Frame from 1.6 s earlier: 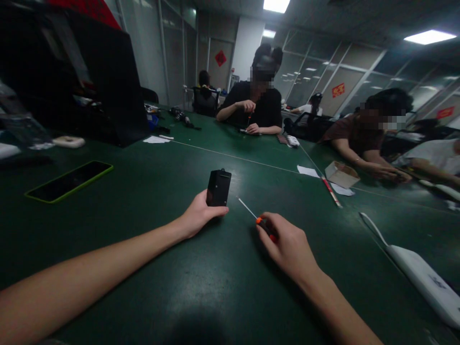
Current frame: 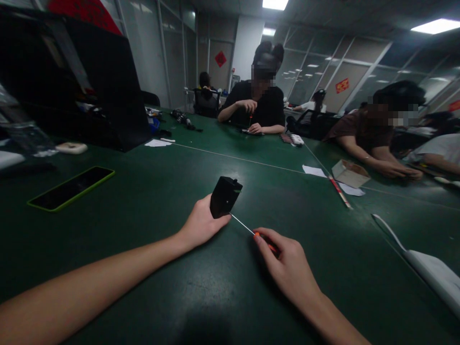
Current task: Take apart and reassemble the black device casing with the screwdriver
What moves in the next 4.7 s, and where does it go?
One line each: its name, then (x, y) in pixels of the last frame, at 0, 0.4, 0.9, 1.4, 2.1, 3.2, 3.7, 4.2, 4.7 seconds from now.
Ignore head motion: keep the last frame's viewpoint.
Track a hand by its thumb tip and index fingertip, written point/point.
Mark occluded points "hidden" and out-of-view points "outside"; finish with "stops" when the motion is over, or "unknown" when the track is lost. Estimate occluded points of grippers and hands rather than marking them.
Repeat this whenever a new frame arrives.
left hand: (231, 214)/(226, 206) (232, 216)/(226, 209) (232, 215)/(226, 208) (232, 216)/(225, 210) stops

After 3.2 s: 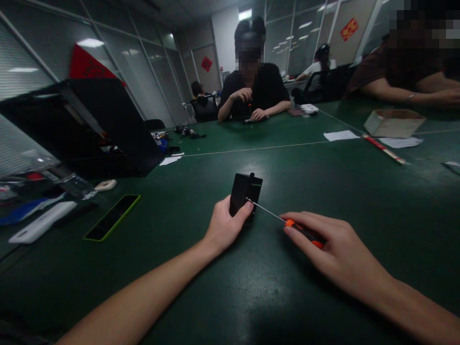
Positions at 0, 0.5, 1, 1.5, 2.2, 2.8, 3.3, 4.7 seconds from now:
right hand: (288, 227)/(276, 219) (287, 228)/(274, 222) (286, 231)/(276, 225) (288, 232)/(277, 227) (288, 233)/(278, 227) (298, 228)/(283, 219) stops

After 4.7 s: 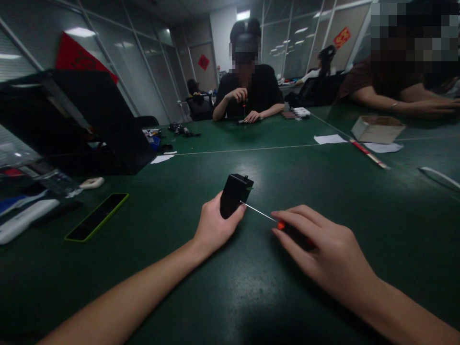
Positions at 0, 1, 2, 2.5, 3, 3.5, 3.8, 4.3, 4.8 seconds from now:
black device casing with green circuit board: (234, 195) (223, 194) (225, 190) (228, 193) (237, 205) (248, 218) (256, 227) (246, 234) (246, 235)
flat black casing cover: (243, 196) (227, 194) (231, 191) (236, 194) (242, 201) (249, 213) (255, 223) (246, 229) (245, 230)
orange and black screwdriver: (284, 227) (282, 224) (277, 227) (278, 227) (292, 222) (296, 225) (294, 226) (296, 231) (314, 224)
left hand: (244, 204)/(238, 207) (229, 193)/(233, 197) (237, 203)/(233, 197) (242, 207)/(236, 197) (243, 210)/(253, 208) (251, 228)/(244, 204) (250, 237)/(253, 209) (257, 241)/(260, 222) (256, 242)/(255, 221)
right hand: (281, 230)/(270, 216) (277, 226)/(270, 214) (277, 231)/(264, 220) (277, 226)/(268, 219) (265, 232)/(277, 231) (276, 232)/(283, 234) (277, 235)/(288, 238) (280, 241)/(299, 238) (298, 229)/(318, 227)

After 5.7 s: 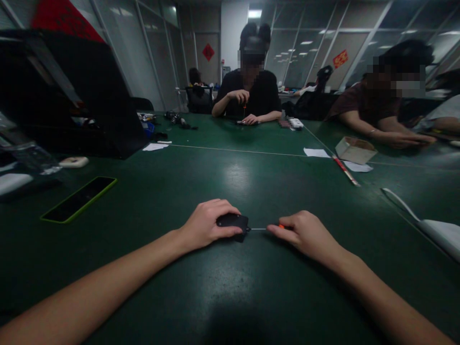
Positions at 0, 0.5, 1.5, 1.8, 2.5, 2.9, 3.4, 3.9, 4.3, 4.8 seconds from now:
black device casing with green circuit board: (231, 228) (234, 230) (239, 241) (238, 241) (234, 238) (252, 223) (247, 216) (262, 213) (257, 207) (257, 208)
flat black casing cover: (231, 223) (234, 225) (240, 238) (239, 237) (209, 193) (215, 199) (218, 193) (227, 198) stops
orange and black screwdriver: (282, 227) (273, 230) (256, 227) (270, 220) (289, 235) stops
left hand: (242, 231)/(239, 217) (246, 237)/(244, 219) (250, 256)/(253, 227) (248, 254)/(248, 226) (197, 176)/(219, 186) (210, 185)/(229, 188) (216, 186)/(233, 187) (226, 197)/(238, 192) (222, 198)/(236, 194) (228, 205)/(236, 195)
right hand: (267, 226)/(284, 239) (259, 233)/(276, 239) (258, 232)/(252, 227) (268, 223)/(264, 219) (238, 260)/(246, 227) (265, 204)/(252, 205) (257, 204)/(246, 205) (261, 207)/(253, 203) (268, 202)/(255, 196) (257, 213)/(263, 187)

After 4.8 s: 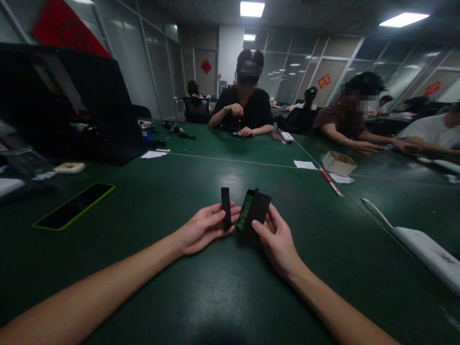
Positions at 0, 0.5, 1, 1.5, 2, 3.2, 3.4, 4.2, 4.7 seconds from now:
black device casing with green circuit board: (254, 215) (249, 212) (247, 219) (248, 228) stops
flat black casing cover: (226, 208) (236, 209) (235, 217) (243, 228) stops
smartphone in lime green case: (76, 206) (76, 206) (76, 206) (76, 206) (83, 199) (77, 197) (75, 198) stops
left hand: (227, 212)/(235, 203) (238, 223)/(241, 204) (245, 234)/(246, 217) (116, 192)/(111, 182) (87, 209)/(62, 199) (80, 207)/(83, 185) (77, 206)/(80, 186) (75, 207)/(76, 188) (70, 211)/(79, 191)
right hand: (254, 219)/(259, 195) (241, 226)/(254, 193) (237, 223)/(245, 198) (241, 221)/(245, 205) (241, 220)/(245, 206) (242, 223)/(242, 209) stops

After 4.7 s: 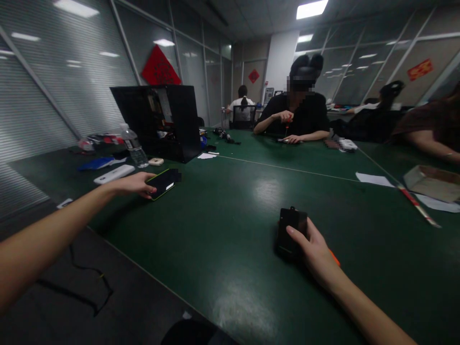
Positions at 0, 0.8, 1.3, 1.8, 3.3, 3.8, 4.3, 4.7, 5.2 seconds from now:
black device casing with green circuit board: (292, 234) (292, 234) (293, 235) (298, 235) (308, 230) (299, 233) (272, 207) (268, 206) (268, 205)
flat black casing cover: (288, 233) (288, 233) (289, 234) (295, 233) (302, 229) (297, 232) (273, 205) (269, 205) (269, 204)
orange and black screwdriver: (334, 258) (334, 258) (334, 258) hidden hidden hidden (314, 239) (314, 239) (310, 241)
right hand: (287, 224)/(286, 214) (287, 224)/(286, 215) (289, 224)/(287, 214) (306, 220)/(296, 209) (307, 218)/(301, 212) (300, 222)/(293, 214) (311, 239)/(307, 233) (309, 236)/(301, 230) (306, 241)/(295, 234)

